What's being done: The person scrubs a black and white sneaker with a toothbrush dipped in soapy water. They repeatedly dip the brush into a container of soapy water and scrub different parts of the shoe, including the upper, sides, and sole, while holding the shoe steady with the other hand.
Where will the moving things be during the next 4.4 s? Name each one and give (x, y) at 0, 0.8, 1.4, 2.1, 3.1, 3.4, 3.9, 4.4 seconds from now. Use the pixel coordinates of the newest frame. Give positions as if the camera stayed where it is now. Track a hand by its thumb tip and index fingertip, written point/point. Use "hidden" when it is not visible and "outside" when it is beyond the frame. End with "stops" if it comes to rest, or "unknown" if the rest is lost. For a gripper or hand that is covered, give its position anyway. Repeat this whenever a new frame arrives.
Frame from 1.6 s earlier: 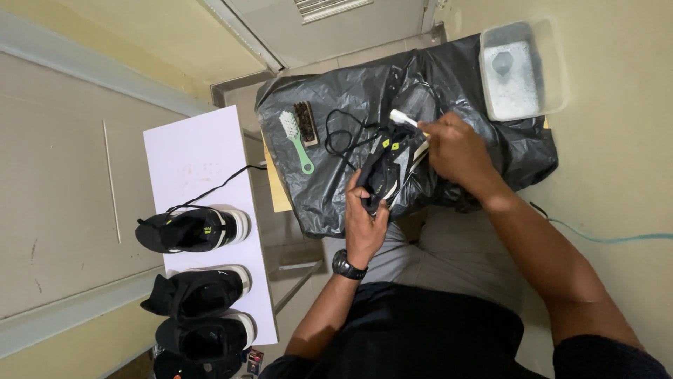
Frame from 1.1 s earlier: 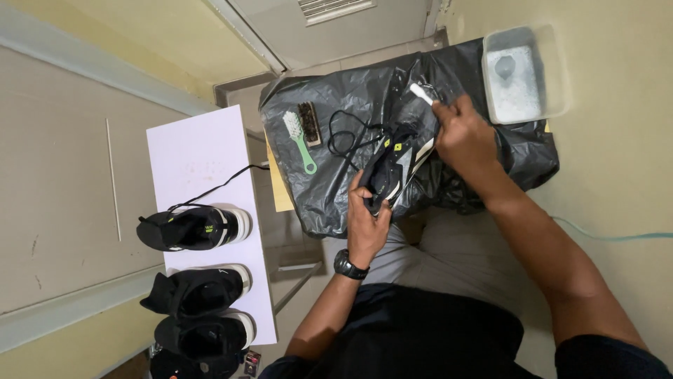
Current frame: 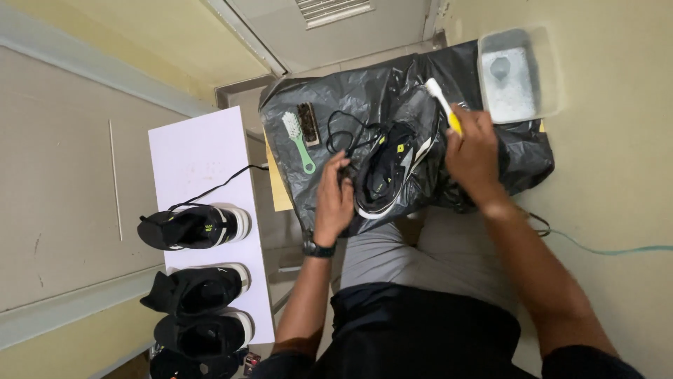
white and yellow toothbrush: (448, 111) (436, 126) (437, 125) (435, 124) (431, 124) (432, 124) (433, 131) (408, 188)
left hand: (346, 180)/(348, 162) (387, 133)/(385, 108) (365, 168)/(362, 156) (362, 145)/(374, 126) (370, 156)/(362, 147) (365, 179)/(371, 170) (376, 207)/(337, 181) (389, 205)/(401, 190)
right hand: (451, 131)/(453, 106) (428, 147)/(444, 120) (428, 146)/(441, 122) (426, 145)/(440, 122) (427, 146)/(438, 123) (426, 146)/(438, 124) (425, 150)/(443, 122) (393, 216)/(436, 166)

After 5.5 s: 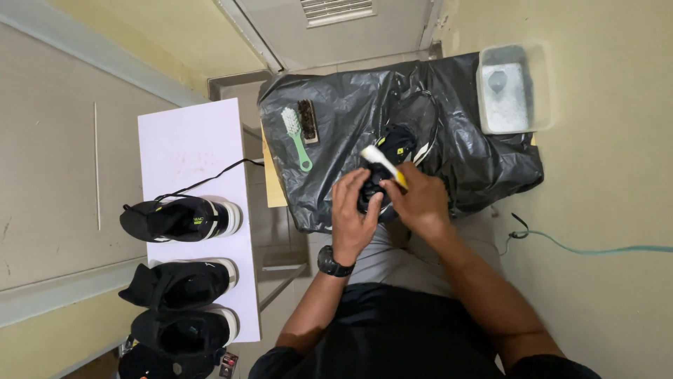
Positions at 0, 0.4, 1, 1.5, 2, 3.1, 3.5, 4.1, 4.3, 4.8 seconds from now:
black and white sneaker with yellow tags: (400, 147) (398, 149) (395, 151) (398, 150) (395, 144) (388, 135) (386, 142) (383, 143) (383, 144) (386, 148)
white and yellow toothbrush: (391, 168) (416, 129) (413, 149) (419, 183) (400, 167) (502, 88) (501, 86) (517, 77) (477, 101) (391, 178)
left hand: (379, 194)/(367, 173) (391, 197)/(379, 186) (388, 198)/(377, 184) (396, 201)/(369, 167) (393, 217)/(339, 171) (335, 183)/(383, 175) (360, 201)/(377, 186) (380, 203)/(321, 171) stops
right hand: (384, 184)/(394, 176) (409, 148)/(413, 140) (406, 164)/(399, 151) (398, 187)/(399, 181) (388, 178)/(386, 163) (517, 112)/(505, 94) (517, 111)/(503, 92) (520, 106)/(521, 89) (481, 126)/(484, 105) (407, 195)/(396, 186)

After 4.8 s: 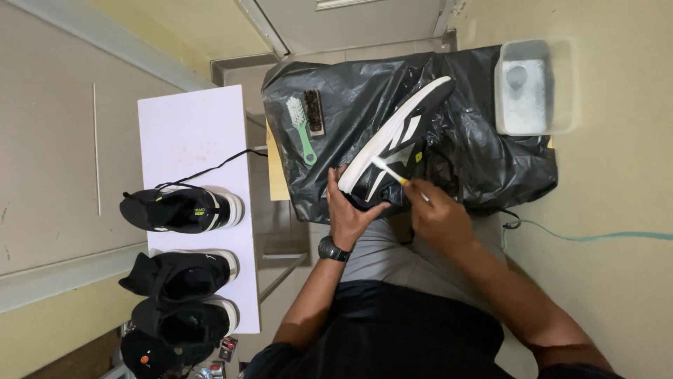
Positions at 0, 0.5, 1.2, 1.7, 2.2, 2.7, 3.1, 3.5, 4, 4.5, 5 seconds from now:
black and white sneaker with yellow tags: (395, 145) (396, 144) (397, 143) (398, 141) (397, 140) (397, 139) (398, 139) (398, 140) (398, 140) (394, 130) (392, 128)
white and yellow toothbrush: (400, 178) (420, 147) (391, 189) (442, 122) (451, 112) (434, 128) (460, 106) (423, 146) (428, 144) (462, 100) (419, 123)
left hand: (388, 205)/(329, 168) (386, 203)/(337, 168) (387, 203)/(338, 169) (388, 202)/(341, 167) (387, 202)/(341, 166) (386, 202)/(340, 166) (386, 202)/(338, 165) (386, 201)/(338, 165) (387, 202)/(339, 165) (384, 197)/(328, 154) (383, 193)/(327, 150)
right hand: (415, 196)/(404, 186) (439, 170)/(427, 156) (409, 207)/(395, 197) (451, 145)/(443, 131) (457, 135)/(450, 126) (444, 152)/(435, 136) (459, 132)/(459, 119) (435, 170)/(424, 153) (440, 169)/(430, 156) (462, 125)/(459, 110) (434, 142)/(422, 136)

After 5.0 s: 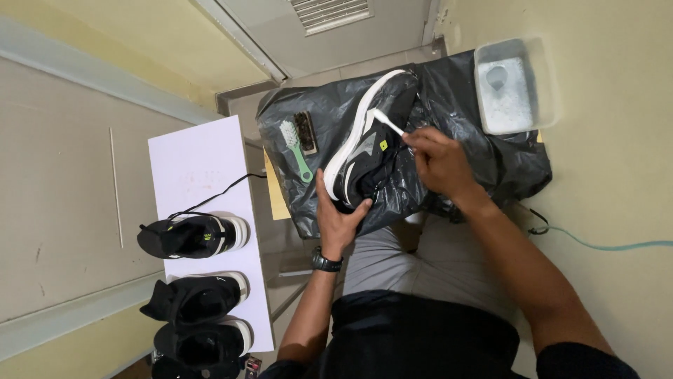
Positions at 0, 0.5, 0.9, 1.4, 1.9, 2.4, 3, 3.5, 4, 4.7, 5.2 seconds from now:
white and yellow toothbrush: (399, 131) (398, 139) (411, 118) (487, 96) (508, 85) (432, 111) (410, 120) (390, 161) (410, 136) (390, 136) (427, 97)
left hand: (371, 202)/(313, 166) (371, 201)/(314, 167) (372, 203)/(314, 167) (375, 204)/(316, 169) (372, 199)/(318, 170) (364, 196)/(305, 170) stops
right hand: (416, 147)/(402, 142) (418, 154)/(405, 151) (431, 143)/(413, 130) (501, 125)/(488, 109) (520, 110)/(507, 93) (449, 133)/(438, 123) (430, 142)/(413, 130) (418, 176)/(396, 172) (431, 156)/(413, 146) (411, 155)/(395, 147) (444, 122)/(430, 108)

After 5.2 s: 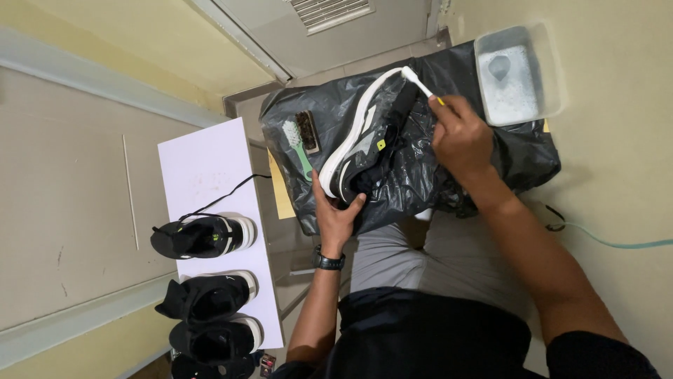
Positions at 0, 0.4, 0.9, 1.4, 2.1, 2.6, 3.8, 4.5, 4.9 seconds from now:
black and white sneaker with yellow tags: (371, 138) (373, 141) (377, 144) (375, 143) (373, 139) (361, 130) (346, 149) stops
white and yellow toothbrush: (428, 93) (395, 137) (390, 156) (427, 102) (401, 127) (518, 69) (383, 121) (371, 135) (397, 99)
left hand: (363, 195)/(307, 169) (367, 198)/(310, 169) (371, 200)/(314, 168) (368, 199)/(310, 167) (367, 196)/(308, 166) (343, 183)/(315, 159) (352, 185)/(338, 161) stops
right hand: (446, 117)/(431, 103) (412, 162)/(397, 145) (404, 179)/(389, 164) (441, 125)/(428, 111) (420, 148)/(405, 134) (525, 92)/(519, 79) (403, 140)/(389, 128) (391, 147)/(375, 142) (415, 124)/(402, 107)

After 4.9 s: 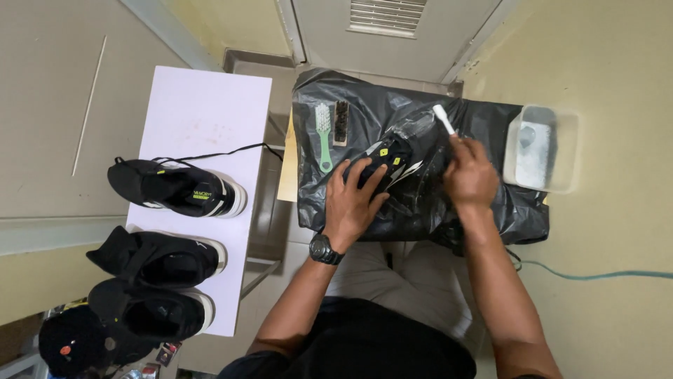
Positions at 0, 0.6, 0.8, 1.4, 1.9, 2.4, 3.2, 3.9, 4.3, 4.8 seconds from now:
white and yellow toothbrush: (450, 130) (543, 148) (548, 140) (437, 153) (429, 139) (439, 126) (408, 143) (419, 135) (402, 149) (433, 126)
right hand: (457, 158)/(451, 138) (547, 168)/(541, 153) (550, 171)/(550, 151) (447, 175)/(439, 164) (440, 166)/(430, 146) (446, 150)/(439, 134) (424, 160)/(412, 150) (433, 153)/(419, 145) (426, 163)/(408, 156) (448, 150)/(434, 135)

